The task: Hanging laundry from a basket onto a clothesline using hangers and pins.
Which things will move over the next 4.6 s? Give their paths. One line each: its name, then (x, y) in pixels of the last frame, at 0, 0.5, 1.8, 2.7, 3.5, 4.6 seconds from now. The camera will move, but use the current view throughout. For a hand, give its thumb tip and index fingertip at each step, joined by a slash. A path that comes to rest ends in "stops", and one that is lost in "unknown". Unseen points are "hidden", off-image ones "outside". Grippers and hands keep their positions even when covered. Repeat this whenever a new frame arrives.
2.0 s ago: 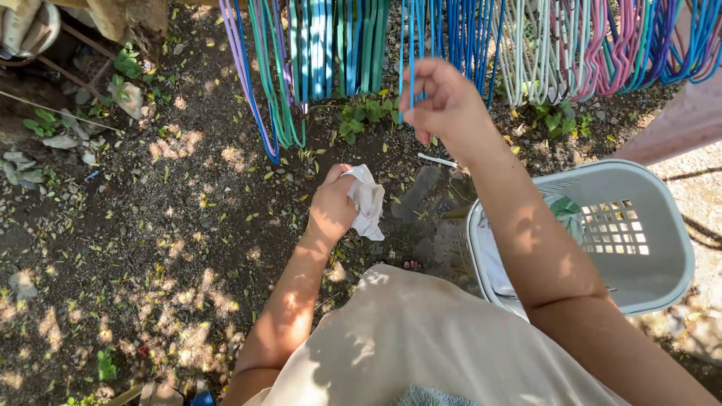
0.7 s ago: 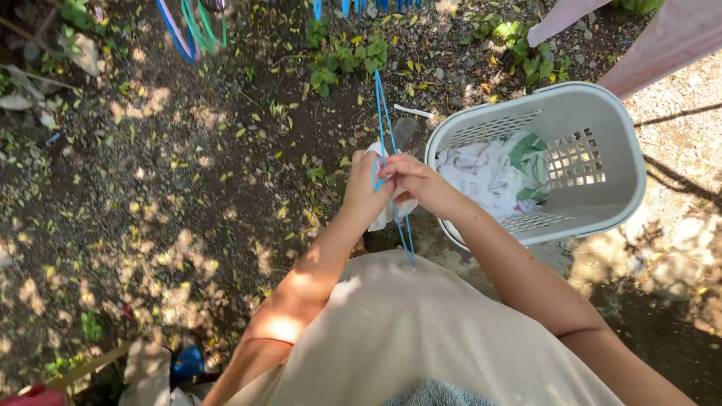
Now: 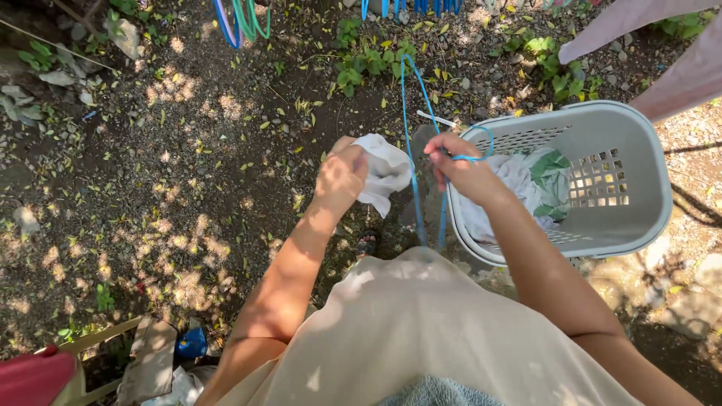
light blue plastic hanger: (429, 158) (426, 175) (351, 162) (338, 175) (397, 146) (589, 292)
small plain white shirt: (381, 171) (333, 150) (364, 179) (372, 189) (393, 176) (540, 305)
left hand: (364, 163)/(365, 154) (352, 159)/(355, 144) (326, 161)/(329, 167) (350, 167)/(355, 155) (324, 168)/(317, 149) (490, 242)/(492, 236)
right hand: (431, 162)/(431, 149) (410, 173)/(407, 166) (419, 161)/(414, 152) (427, 160)/(431, 154) (471, 148)/(479, 144) (643, 345)/(657, 348)

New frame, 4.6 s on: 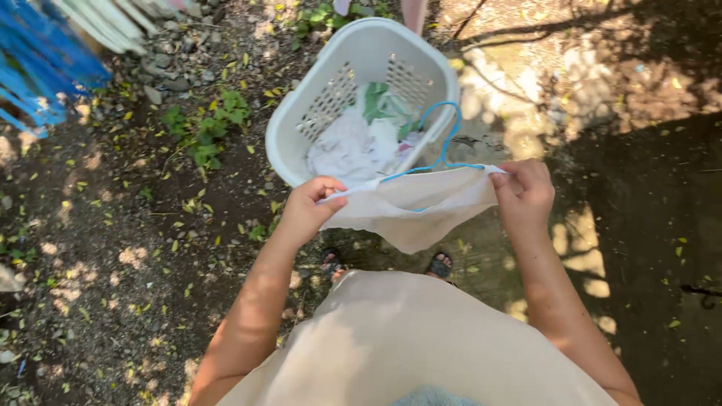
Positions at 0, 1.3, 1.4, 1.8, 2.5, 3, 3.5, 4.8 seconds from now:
light blue plastic hanger: (431, 171) outside outside outside outside outside outside outside
small plain white shirt: (412, 210) outside outside outside outside outside outside outside
left hand: (343, 198)/(343, 192) outside outside outside outside outside outside outside
right hand: (493, 175)/(501, 169) outside outside outside outside outside outside outside

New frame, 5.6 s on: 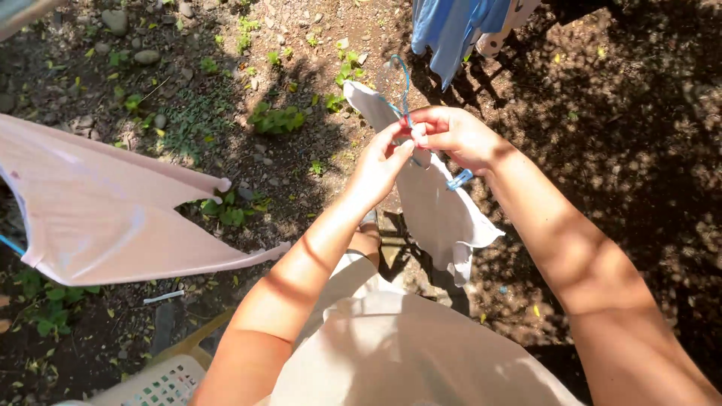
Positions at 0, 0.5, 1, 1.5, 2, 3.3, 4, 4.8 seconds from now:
light blue plastic hanger: (415, 141) (430, 46) outside outside outside hidden hidden hidden
small plain white shirt: (434, 203) (425, 83) (420, 6) outside outside hidden hidden hidden
blue clothespin: (459, 179) (436, 129) (444, 28) (389, 3) hidden hidden hidden hidden
left hand: (412, 147)/(408, 121) (427, 85)/(423, 56) outside (356, 16)/(342, 5) (346, 118)/(332, 117) outside outside outside
right hand: (417, 143)/(403, 125) (432, 76)/(422, 53) outside outside (384, 72)/(369, 86) outside outside outside

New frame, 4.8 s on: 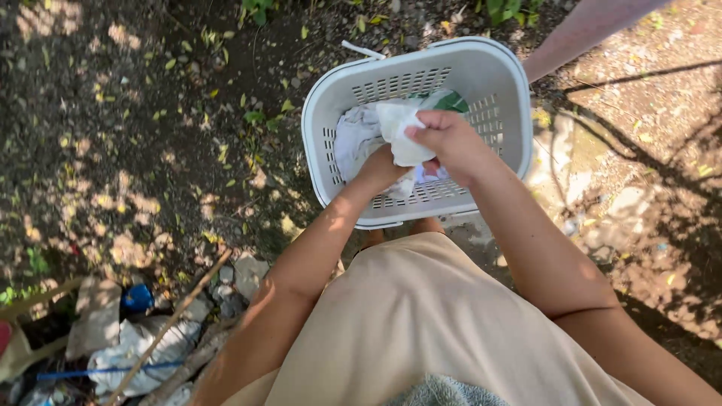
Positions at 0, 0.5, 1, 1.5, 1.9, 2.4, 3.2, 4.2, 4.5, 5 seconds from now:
white shirt with red print: (397, 135) (421, 113) (422, 97) (376, 70) (277, 163) (266, 202) (309, 197) (266, 192) (281, 183) (237, 165)
left hand: (412, 165)/(410, 151) (390, 81)/(411, 74) (391, 102)/(399, 99) (380, 136)/(348, 89) (200, 263)/(186, 207) (206, 227)/(230, 202) (261, 195)/(240, 167) (192, 248)/(182, 241) (232, 245)/(229, 242) (234, 228)/(205, 235)
right hand: (411, 132)/(406, 136) (435, 172)/(441, 141) (458, 156)/(446, 126) (456, 75)/(417, 61) (333, 67)/(319, 61) (278, 195)/(271, 168) (290, 194)/(275, 182) (322, 154)/(319, 158) (303, 127)/(280, 121) (300, 144)/(303, 131)

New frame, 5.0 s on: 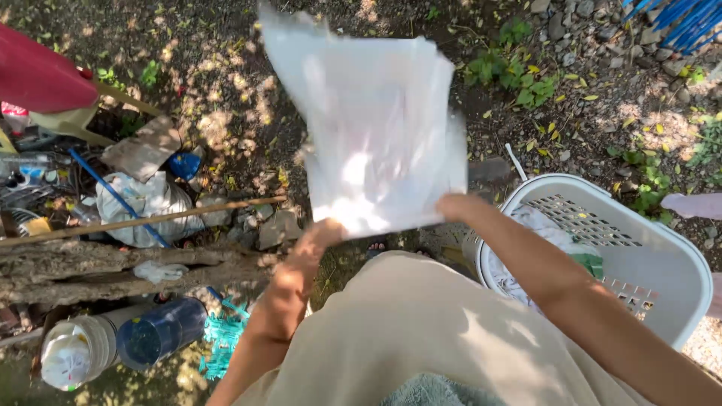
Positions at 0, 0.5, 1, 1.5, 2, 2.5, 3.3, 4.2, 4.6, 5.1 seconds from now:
white shirt with red print: (378, 135) (400, 189) (387, 128) (392, 212) (412, 146) (409, 161) (449, 155) (505, 196) (496, 189) (484, 185)
left hand: (342, 174)/(319, 159) (337, 176)/(345, 178) (332, 115)/(325, 102) (345, 185)/(353, 173) (370, 134)/(375, 123) (392, 132)/(410, 117) (435, 132)/(461, 128) (490, 173)/(524, 173) (486, 168)/(516, 169) (486, 158)/(506, 158)
right hand: (434, 166)/(439, 159) (444, 173)/(437, 170) (457, 95)/(474, 82) (446, 170)/(451, 170) (475, 173)/(479, 158) (493, 167)/(495, 160) (574, 211)/(580, 199) (637, 195)/(644, 187) (676, 199)/(689, 184) (688, 197)/(704, 177)

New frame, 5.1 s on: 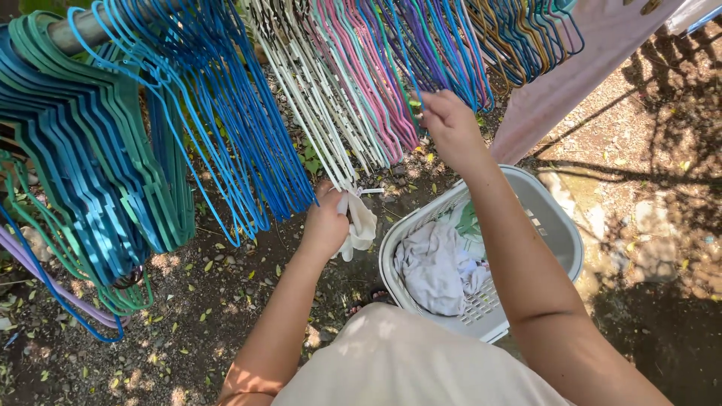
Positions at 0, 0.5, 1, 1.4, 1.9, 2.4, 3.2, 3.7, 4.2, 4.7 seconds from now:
white shirt with red print: (357, 223) (368, 221) (391, 201) (386, 191) (395, 163) (382, 193) (395, 168) (382, 198) stops
left hand: (335, 212)/(344, 195) (350, 211)/(356, 194) (397, 175)/(400, 171) (399, 121)/(397, 113) (397, 125)/(396, 118) (392, 132)/(395, 122) (399, 134)/(399, 126) (390, 147)/(388, 141) (385, 155)/(382, 150) (384, 155)/(381, 153)
right hand: (428, 109)/(419, 92) (423, 112)/(426, 101) (426, 104)/(431, 86) (418, 90)/(416, 79) (422, 83)/(414, 76) (447, 97)/(450, 77) (435, 91)/(437, 71) (414, 125)/(415, 115) (404, 120)/(408, 107) (416, 106)/(422, 111)

